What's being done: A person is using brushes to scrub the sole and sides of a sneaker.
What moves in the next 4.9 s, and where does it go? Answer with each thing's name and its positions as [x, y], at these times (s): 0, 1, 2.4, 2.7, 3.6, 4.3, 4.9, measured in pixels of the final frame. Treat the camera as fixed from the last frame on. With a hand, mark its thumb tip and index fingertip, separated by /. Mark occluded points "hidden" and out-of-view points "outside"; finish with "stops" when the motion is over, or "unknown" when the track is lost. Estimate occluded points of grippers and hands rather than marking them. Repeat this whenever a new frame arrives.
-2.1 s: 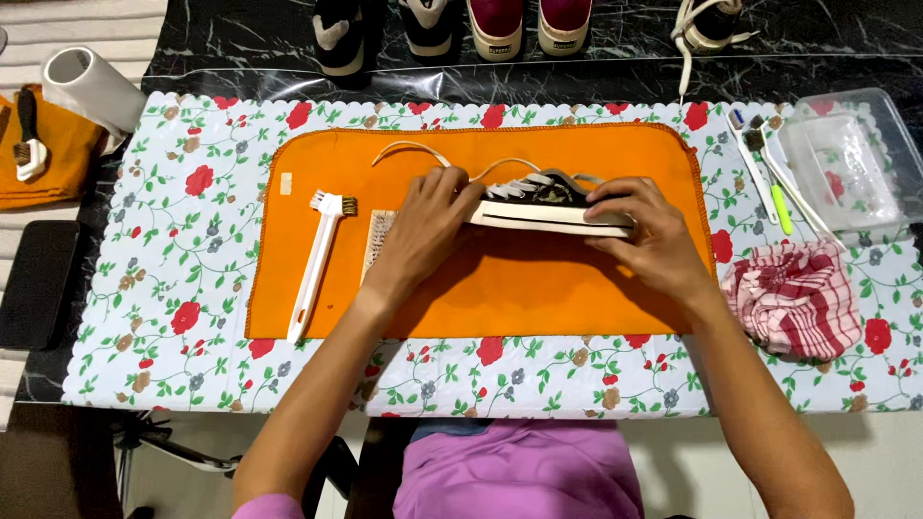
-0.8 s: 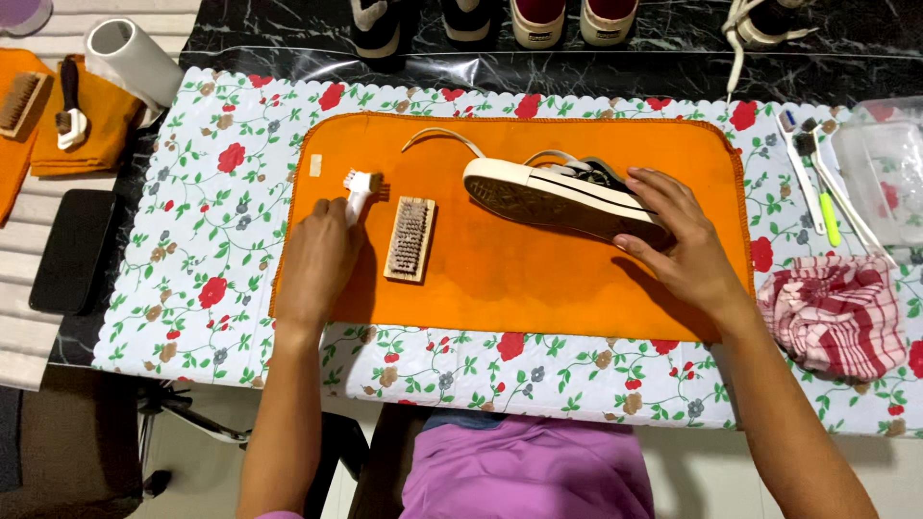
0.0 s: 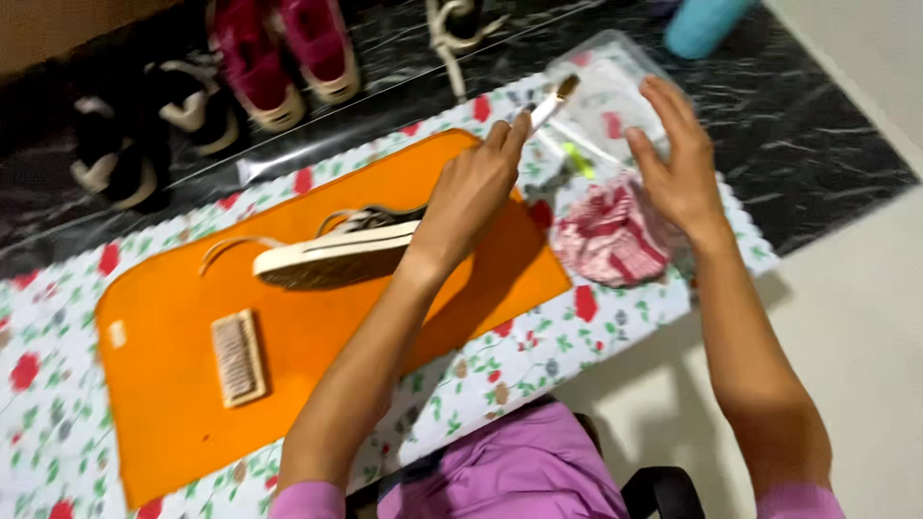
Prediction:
white long-handled shoe brush: [528, 124] [597, 108] [221, 269] [242, 275] [214, 287] [192, 291] [173, 297]
left hand: [481, 168]/[521, 122] [572, 127]/[579, 118] [260, 264]/[247, 241] [274, 273]/[278, 256] [261, 291]/[270, 268] [243, 307]/[238, 272] [200, 302]/[220, 276]
right hand: [631, 129]/[639, 88] [662, 148]/[674, 105] [403, 272]/[378, 228] [404, 273]/[379, 243] stops

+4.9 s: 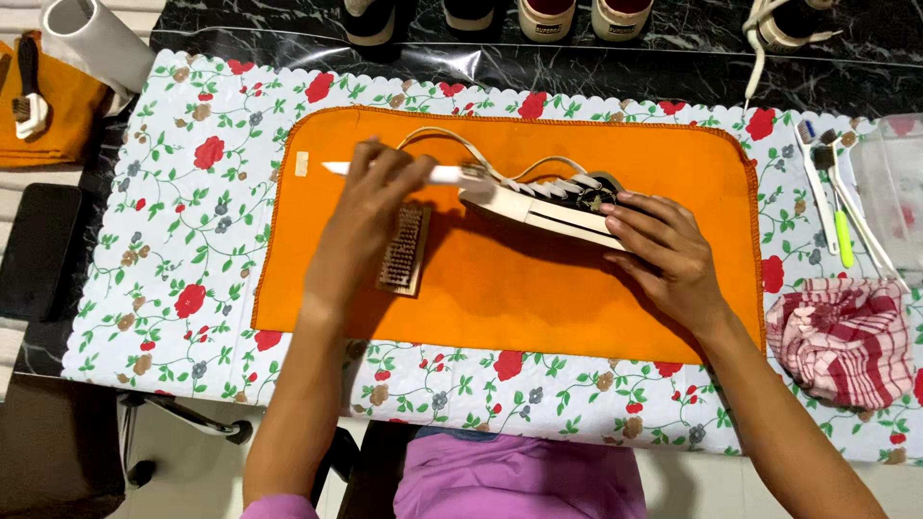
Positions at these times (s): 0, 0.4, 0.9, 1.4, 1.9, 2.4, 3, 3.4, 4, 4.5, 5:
white long-handled shoe brush: [410, 173] [452, 186] [433, 177] [415, 173] [392, 175] [393, 176] [386, 168] [413, 159] [404, 172] [417, 180] [456, 187]
left hand: [411, 186]/[443, 171] [471, 213]/[485, 186] [446, 202]/[457, 182] [418, 190]/[445, 173] [401, 192]/[422, 175] [394, 184]/[423, 173] [390, 181]/[424, 167] [425, 175]/[444, 157] [413, 190]/[445, 171] [416, 195]/[448, 175] [464, 206]/[498, 192]

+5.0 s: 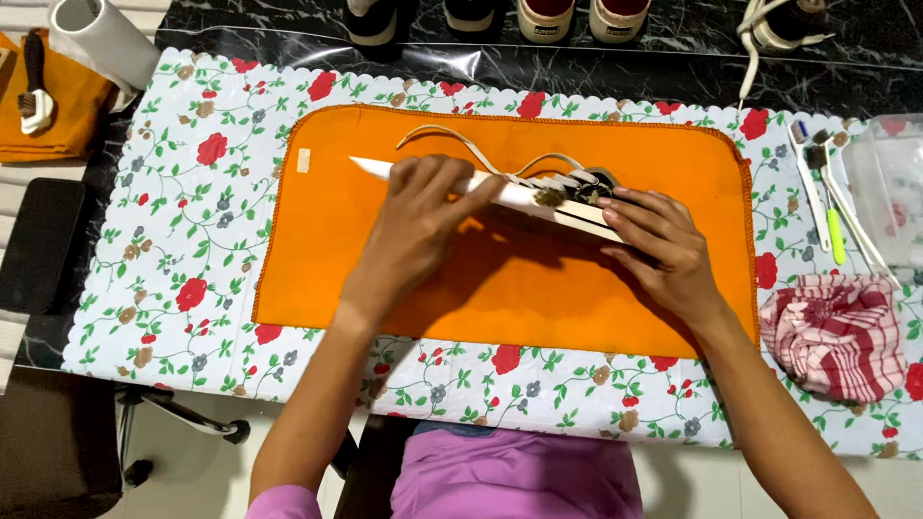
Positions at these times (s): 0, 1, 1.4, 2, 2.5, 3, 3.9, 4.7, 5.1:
black sneaker with white sole: [560, 208] [555, 204] [553, 204] [565, 205] [587, 212] stops
white long-handled shoe brush: [456, 183] [407, 167] [384, 171] [437, 180] [538, 197] [521, 195] [520, 201] [457, 187] [539, 203]
left hand: [464, 202]/[497, 188] [443, 180]/[452, 164] [415, 177]/[424, 162] [452, 196]/[485, 176] [545, 211]/[584, 203] [537, 211]/[571, 198] [528, 226]/[570, 203] [458, 216]/[511, 183] [561, 220]/[589, 210]
right hand: [598, 248]/[600, 213] [599, 247]/[599, 218] [599, 248]/[597, 218] [601, 252]/[603, 221] [629, 257]/[629, 235] [629, 258]/[629, 232] [636, 258]/[639, 234] stops

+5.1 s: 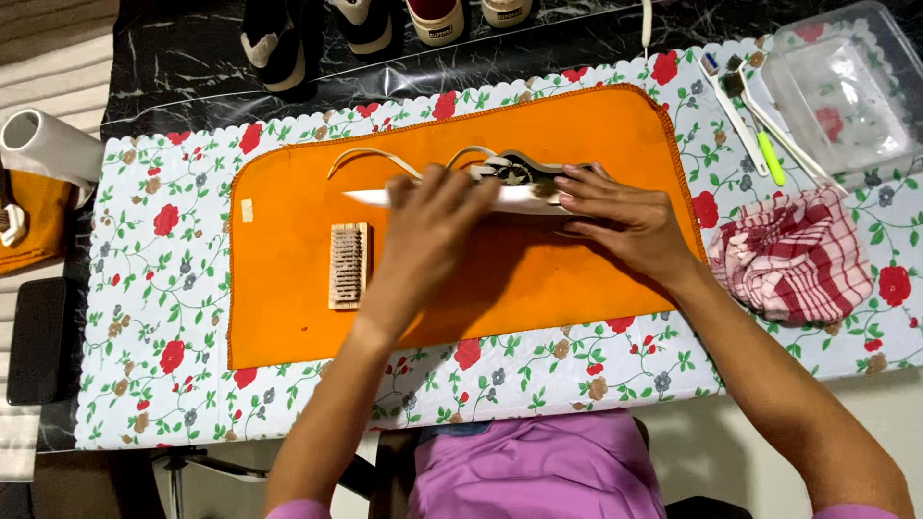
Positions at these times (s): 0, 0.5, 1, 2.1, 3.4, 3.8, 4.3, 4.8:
white long-handled shoe brush: [451, 196] [364, 194] [332, 195] [498, 185] [506, 199] [500, 199] [405, 200] [500, 184]
left hand: [476, 207]/[500, 191] [396, 215]/[414, 185] [364, 200]/[385, 185] [512, 201]/[544, 177] [521, 216]/[560, 194] [517, 226]/[546, 196] [426, 228]/[455, 191] [517, 198]/[549, 181]
right hand: [563, 223]/[555, 201] [561, 224]/[554, 206] [558, 225]/[553, 206] [591, 230]/[588, 213] [582, 228]/[584, 181] stops

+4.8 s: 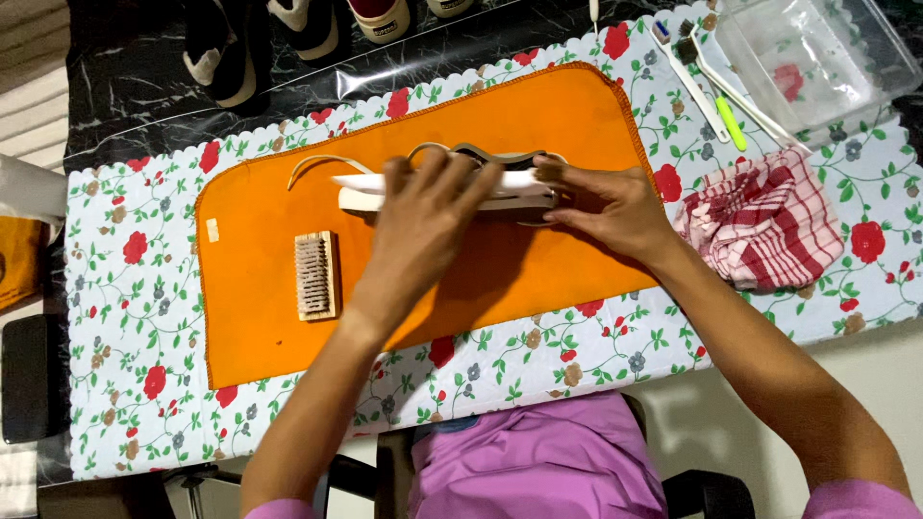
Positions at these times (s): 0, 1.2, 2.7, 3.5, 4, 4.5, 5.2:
black sneaker with white sole: [464, 187] [454, 196] [437, 188] stops
white long-handled shoe brush: [447, 182] [453, 166] [281, 198] [254, 218] [255, 217] [287, 207] [297, 204]
left hand: [466, 194]/[496, 173] [479, 190]/[515, 172] [312, 199]/[333, 181] [281, 219]/[290, 198] [279, 215]/[292, 200] [303, 211]/[319, 194] [323, 213]/[325, 186]
right hand: [547, 215]/[540, 170] [545, 219]/[538, 157] [501, 212]/[482, 193] stops

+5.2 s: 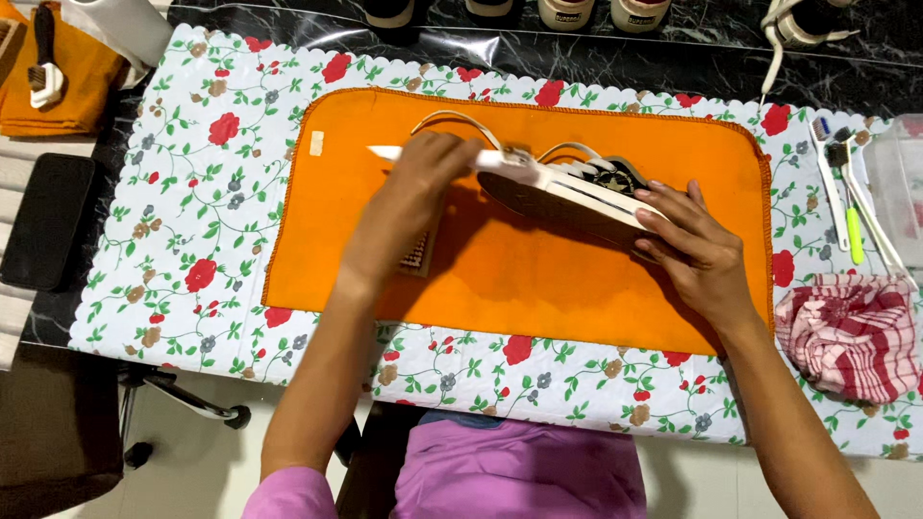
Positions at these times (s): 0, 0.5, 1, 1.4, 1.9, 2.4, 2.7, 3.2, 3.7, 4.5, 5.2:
white long-handled shoe brush: [453, 159] [421, 151] [416, 155] [471, 162] [398, 145] [474, 149] [416, 139] [464, 147] [396, 151] [418, 156] [489, 160]
left hand: [475, 177]/[486, 152] [437, 163]/[459, 152] [421, 161]/[444, 158] [489, 181]/[520, 163] [427, 156]/[447, 141] [523, 171]/[527, 159] [466, 150]/[463, 134] [510, 163]/[518, 143] [442, 149]/[437, 143] [457, 157]/[452, 143] [528, 183]/[545, 166]

